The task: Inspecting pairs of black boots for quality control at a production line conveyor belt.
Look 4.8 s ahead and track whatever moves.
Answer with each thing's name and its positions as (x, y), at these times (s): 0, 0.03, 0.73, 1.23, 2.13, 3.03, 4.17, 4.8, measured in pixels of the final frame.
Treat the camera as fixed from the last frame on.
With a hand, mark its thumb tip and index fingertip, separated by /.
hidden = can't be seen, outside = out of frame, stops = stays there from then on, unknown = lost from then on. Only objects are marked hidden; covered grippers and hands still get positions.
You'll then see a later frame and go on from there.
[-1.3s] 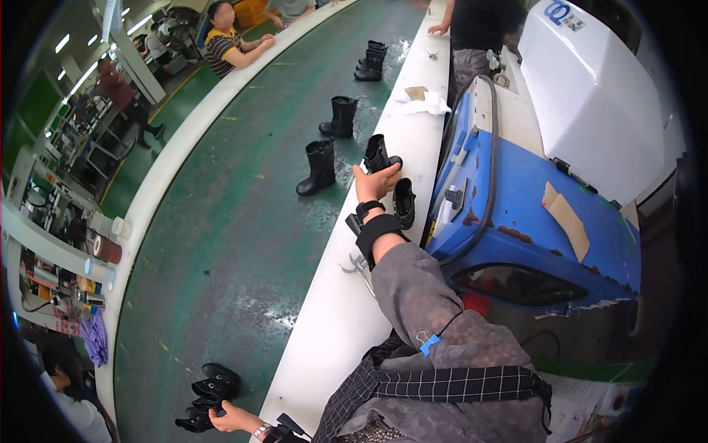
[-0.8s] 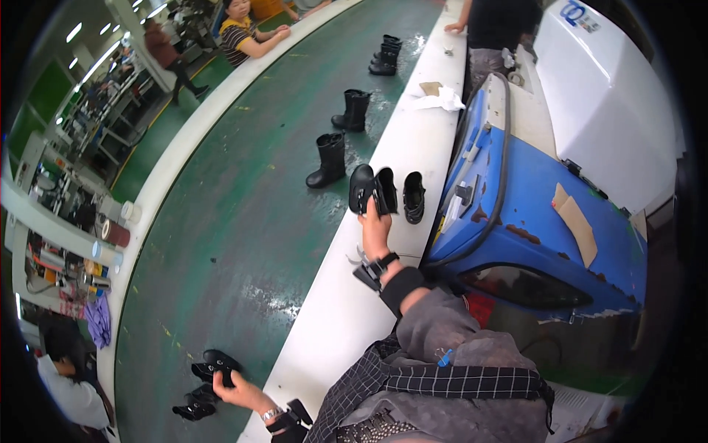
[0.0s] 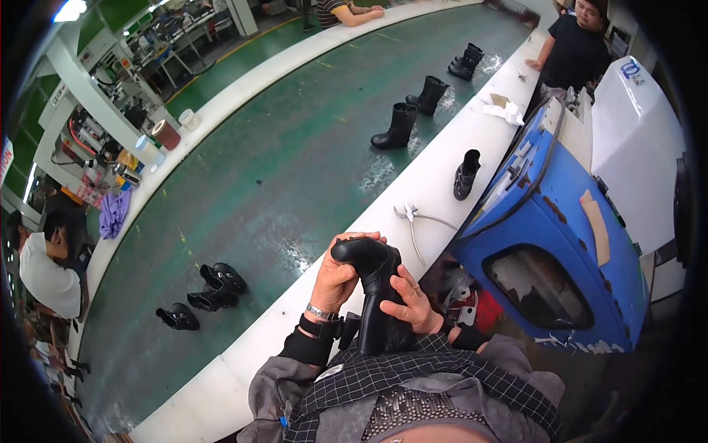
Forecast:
black buckled boot: (376, 282) (377, 285) (423, 305) (448, 291) (446, 289) (423, 302) (538, 400) outside
left hand: (352, 267)/(364, 233) (351, 272)/(365, 237) (419, 300)/(403, 248) (416, 297)/(403, 253) (412, 297)/(399, 262) (401, 291)/(388, 259) (431, 324)/(430, 319) (422, 319)/(422, 314)
right hand: (389, 307)/(377, 306) (389, 309)/(376, 308) (413, 339)/(437, 311) (458, 308)/(457, 286) (461, 312)/(455, 274) (434, 331)/(434, 297) (526, 409)/(540, 389) outside

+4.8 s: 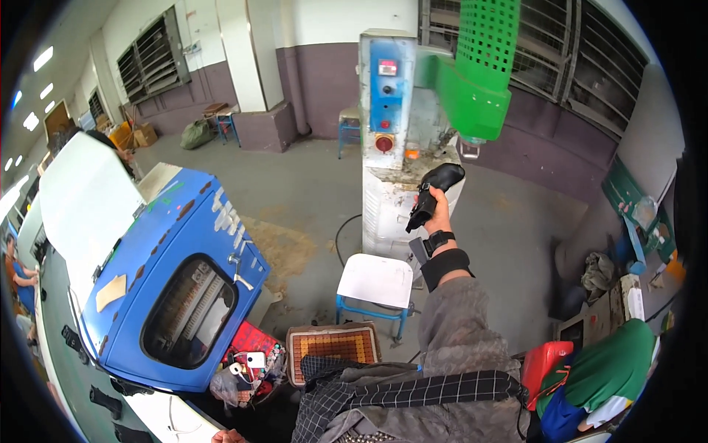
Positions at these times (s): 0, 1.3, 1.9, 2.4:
black buckled boot: (433, 192) (448, 179) stops
right hand: (431, 187)/(426, 188) (450, 181)/(440, 181) (467, 174)/(444, 176) (464, 177)/(448, 178)

